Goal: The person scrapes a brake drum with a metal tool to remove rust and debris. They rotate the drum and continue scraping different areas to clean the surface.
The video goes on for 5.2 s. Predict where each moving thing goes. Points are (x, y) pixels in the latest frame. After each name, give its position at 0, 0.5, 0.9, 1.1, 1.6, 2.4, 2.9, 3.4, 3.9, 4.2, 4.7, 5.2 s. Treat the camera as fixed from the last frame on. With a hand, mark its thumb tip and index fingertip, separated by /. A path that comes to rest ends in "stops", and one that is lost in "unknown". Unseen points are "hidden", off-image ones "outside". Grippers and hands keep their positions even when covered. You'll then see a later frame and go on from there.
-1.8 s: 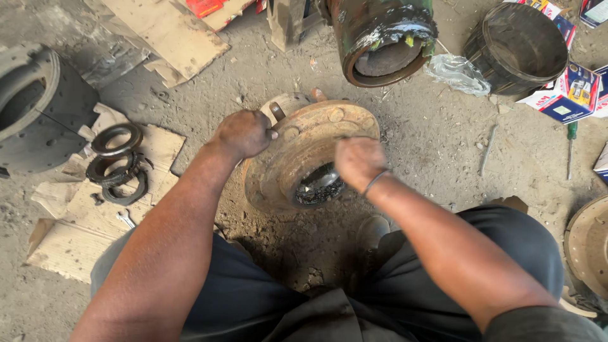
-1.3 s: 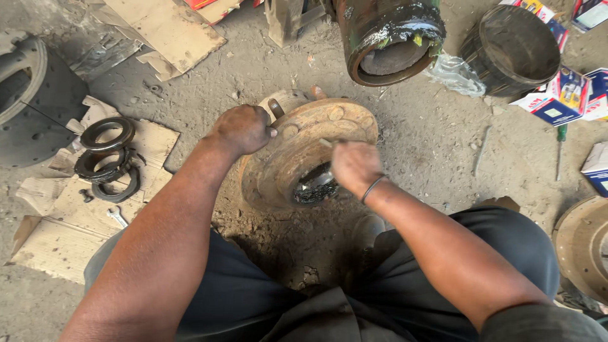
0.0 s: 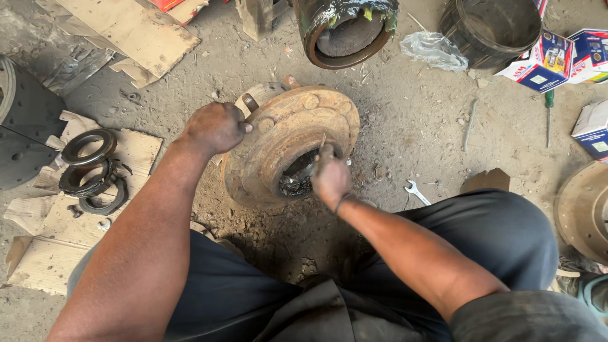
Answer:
flat metal scraper: (322, 145) (311, 147) (317, 152) (314, 152) (305, 159) (317, 152) (314, 151) (308, 153) (296, 164) (290, 169) (286, 184) (285, 183)
right hand: (325, 156)/(323, 155) (321, 156)/(320, 152) (318, 158)/(315, 156) (312, 158)/(310, 157) (302, 160)/(302, 160) (311, 155)/(308, 157) (307, 157)/(304, 157) (306, 162)/(301, 159) (304, 169)/(294, 163) (299, 172)/(291, 170) (313, 183)/(289, 176) (315, 182)/(294, 175)

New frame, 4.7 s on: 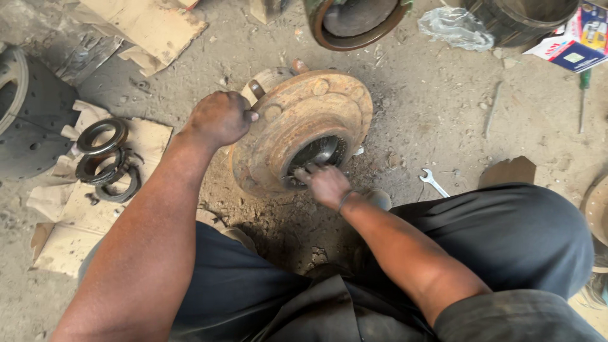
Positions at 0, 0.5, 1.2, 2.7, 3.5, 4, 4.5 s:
flat metal scraper: (295, 173) (295, 172) (299, 176) (323, 72) (321, 95) (316, 102) (338, 90)
left hand: (258, 118)/(240, 118) (258, 117)/(242, 123) (260, 118)/(242, 124) (262, 120)/(248, 123) (266, 116)/(254, 131) (260, 121)/(249, 131) (259, 125)/(248, 138)
right hand: (323, 172)/(299, 165) (325, 171)/(304, 164) (309, 182)/(296, 169) (344, 85)/(328, 65) (336, 93)/(335, 92) (331, 103)/(336, 107) (341, 84)/(346, 96)

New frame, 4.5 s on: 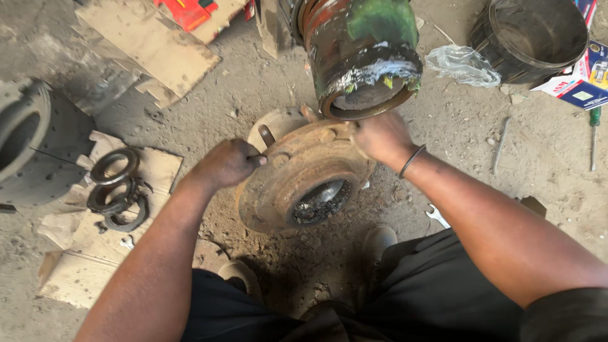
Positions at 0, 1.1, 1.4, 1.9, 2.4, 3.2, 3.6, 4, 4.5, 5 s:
flat metal scraper: (345, 127) (322, 141) (316, 140) (317, 135) (322, 138) (301, 153) (297, 148) (291, 160) (294, 145) (288, 152)
left hand: (267, 160)/(255, 172) (260, 161)/(255, 162) (261, 159)/(252, 162) (260, 158)/(253, 164) (261, 158)/(253, 161) (262, 157)/(254, 161) (262, 157)/(261, 158) (266, 156)/(264, 160) (265, 158)/(260, 162) (268, 155)/(267, 154)
right hand: (348, 122)/(353, 133) (338, 146)/(334, 144) (335, 148)/(335, 148) (331, 139)/(335, 144) (337, 142)/(336, 139) (337, 156)/(327, 148) (335, 150)/(314, 142) (316, 162)/(298, 161) (314, 155)/(311, 156) (322, 149)/(313, 150)

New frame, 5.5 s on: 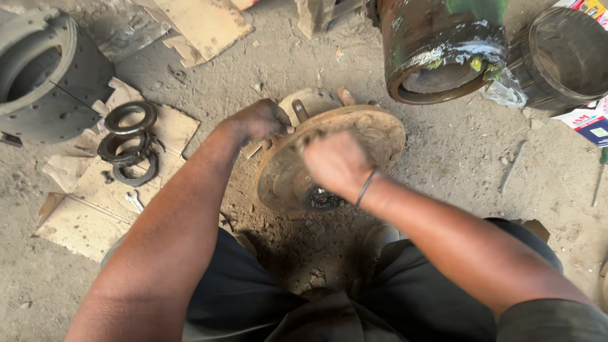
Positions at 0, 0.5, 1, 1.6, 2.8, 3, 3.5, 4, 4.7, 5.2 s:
flat metal scraper: (296, 144) (312, 136) (286, 160) (316, 144) (332, 145) (350, 143) (316, 147) (312, 151) (305, 152) (342, 142)
right hand: (323, 137)/(327, 135) (326, 149)/(322, 136) (316, 152)/(306, 140) (347, 147)/(334, 136) (350, 136)/(350, 136) (357, 140)/(360, 138) (341, 148)/(335, 137) (343, 152)/(339, 151) (331, 151)/(326, 146) (365, 145)/(365, 147)

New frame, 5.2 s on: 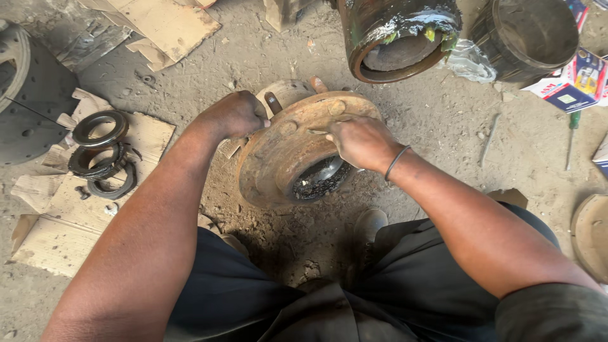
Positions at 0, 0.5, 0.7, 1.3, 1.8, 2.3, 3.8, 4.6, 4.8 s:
flat metal scraper: (322, 133) (325, 126) (304, 140) (327, 130) (347, 121) (350, 128) (310, 108) (290, 134) (276, 143)
right hand: (345, 133)/(345, 135) (331, 130)/(337, 134) (331, 140)/(322, 132) (344, 142)/(346, 143) (360, 126)/(357, 122) (357, 133)/(361, 136) (326, 108)/(323, 109) (312, 133)/(300, 127) (307, 136)/(296, 129)

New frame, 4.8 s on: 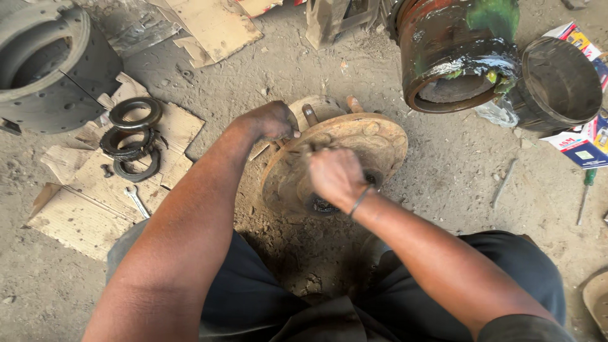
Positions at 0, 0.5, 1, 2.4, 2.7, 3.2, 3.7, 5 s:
flat metal scraper: (300, 152) (326, 152) (314, 159) (307, 155) (311, 158) (305, 153) (326, 141) (311, 155)
right hand: (331, 150)/(321, 142) (332, 155)/(337, 160) (323, 165)/(323, 175) (304, 167)/(298, 163) (306, 166)/(306, 166) (300, 163)/(295, 162) (325, 145)/(317, 153) (325, 166)/(327, 167)

